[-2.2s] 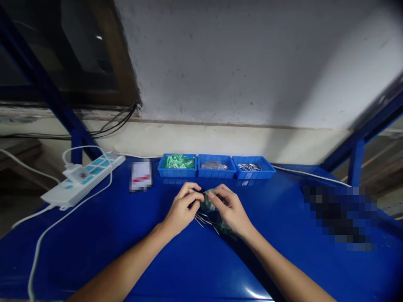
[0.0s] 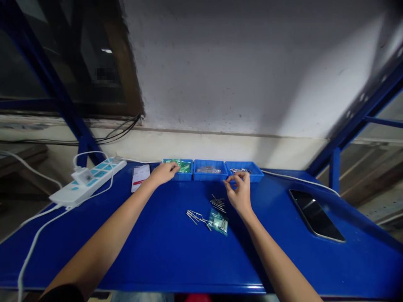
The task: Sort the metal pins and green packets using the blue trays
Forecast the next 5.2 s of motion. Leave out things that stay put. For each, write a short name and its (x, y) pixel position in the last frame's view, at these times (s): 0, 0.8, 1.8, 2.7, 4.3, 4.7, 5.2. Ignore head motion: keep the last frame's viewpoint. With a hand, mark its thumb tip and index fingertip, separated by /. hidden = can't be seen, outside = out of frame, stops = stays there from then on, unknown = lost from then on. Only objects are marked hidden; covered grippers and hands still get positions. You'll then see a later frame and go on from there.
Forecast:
left hand: (179, 169)/(179, 171) (202, 195)/(205, 188) (200, 194)/(202, 197) (197, 191)/(196, 199) (193, 190)/(192, 197) (193, 189)/(191, 198) (195, 192)/(195, 198)
right hand: (226, 181)/(226, 182) (211, 192)/(209, 196) (205, 193)/(202, 196) (205, 194)/(205, 198) unknown

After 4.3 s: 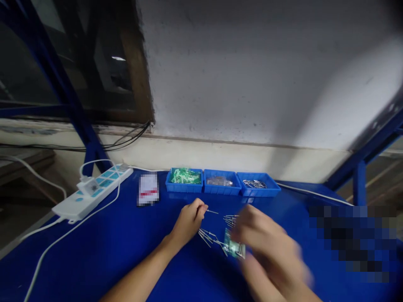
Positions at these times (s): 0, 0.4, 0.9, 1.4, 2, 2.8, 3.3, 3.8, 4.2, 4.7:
thin metal pin: (212, 211) (210, 212) (214, 211) (213, 211) (213, 212) (213, 208) (219, 199) (219, 211) (216, 203) (218, 205)
left hand: (207, 206)/(206, 214) (206, 205)/(204, 215) (209, 209)/(209, 215) (208, 210)/(208, 213) (209, 210)/(209, 215) (210, 205)/(209, 209) (216, 201)/(216, 203) (216, 207)/(213, 211) (213, 201)/(211, 208) (215, 205)/(214, 206)

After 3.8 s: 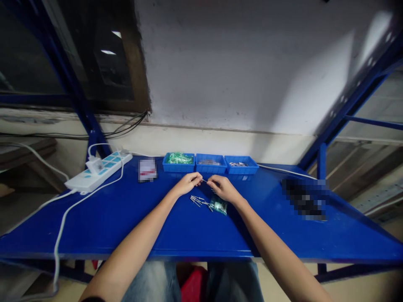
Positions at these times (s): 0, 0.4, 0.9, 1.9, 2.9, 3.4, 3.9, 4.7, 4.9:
right hand: (208, 182)/(208, 187) (207, 179)/(206, 178) (209, 179)/(208, 182) (209, 178)/(211, 186) (209, 178)/(209, 183) (208, 180)/(207, 182) stops

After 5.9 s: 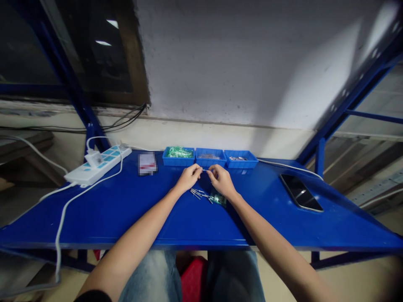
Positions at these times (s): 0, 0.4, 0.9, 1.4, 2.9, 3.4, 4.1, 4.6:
thin metal pin: (205, 170) (206, 170) (205, 172) (230, 158) hidden hidden hidden hidden
left hand: (202, 168)/(202, 174) (203, 169)/(203, 172) (202, 167)/(199, 178) (204, 179)/(201, 182) (202, 183)/(203, 185) (199, 180)/(200, 182) (204, 172)/(204, 172) (204, 171)/(204, 174)
right hand: (209, 171)/(209, 173) (210, 170)/(209, 175) (209, 172)/(208, 177) (234, 159)/(232, 159) (225, 166)/(225, 166) (212, 172)/(211, 173) stops

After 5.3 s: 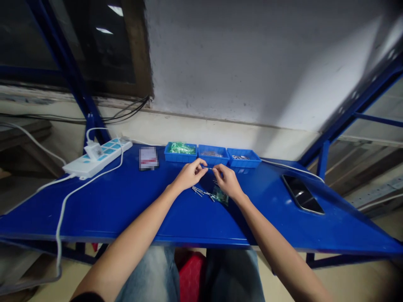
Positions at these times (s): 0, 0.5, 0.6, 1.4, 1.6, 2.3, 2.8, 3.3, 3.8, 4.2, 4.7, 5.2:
small green plastic packet: (220, 195) (220, 195) (220, 195) (220, 195) (220, 195) (220, 195) (220, 195) (220, 195) (219, 191) (208, 163) (209, 168) (206, 161)
thin metal pin: (210, 168) (208, 170) (207, 170) (210, 168) (211, 169) (211, 168) (211, 167) (218, 166) hidden hidden hidden hidden
left hand: (206, 169)/(207, 168) (204, 165)/(203, 171) (204, 165)/(203, 172) (207, 168)/(207, 169) (207, 169)/(208, 169) (208, 168)/(208, 169) (208, 168)/(209, 169) (217, 175)/(220, 173) (219, 194)/(225, 179) (204, 165)/(206, 165) (205, 160)/(209, 166) (201, 161)/(204, 159)
right hand: (214, 170)/(212, 172) (211, 172)/(210, 171) (211, 172)/(210, 172) (213, 171)/(211, 171) (214, 170)/(212, 173) (214, 169)/(213, 171) (214, 169)/(213, 172) (221, 168)/(220, 166) (242, 160)/(248, 155) (216, 163)/(209, 172) (215, 172)/(210, 165) (218, 172)/(208, 173)

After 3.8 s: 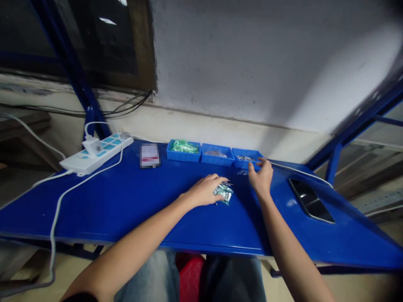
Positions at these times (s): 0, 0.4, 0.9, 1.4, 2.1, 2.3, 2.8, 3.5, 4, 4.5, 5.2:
small green plastic packet: (223, 194) (213, 164) (214, 170) (211, 162) (221, 164) (216, 167) (212, 155) (212, 165) (211, 158) (209, 158) (206, 157)
left hand: (223, 197)/(230, 182) (208, 166)/(211, 166) (210, 161)/(214, 167) (206, 162)/(209, 159) (215, 171)/(217, 167) (213, 163)/(215, 166) (209, 162)/(208, 158) (208, 162)/(214, 167) (209, 163)/(211, 161) (209, 162)/(209, 160) (205, 160)/(204, 157)
right hand: (249, 162)/(255, 157) (221, 165)/(213, 174) (220, 174)/(214, 166) (223, 174)/(213, 175) (223, 168)/(220, 166) (226, 171)/(218, 165) (223, 175)/(215, 167) (221, 174)/(214, 164) (214, 179)/(205, 169) (211, 183)/(201, 172) (212, 183)/(204, 176)

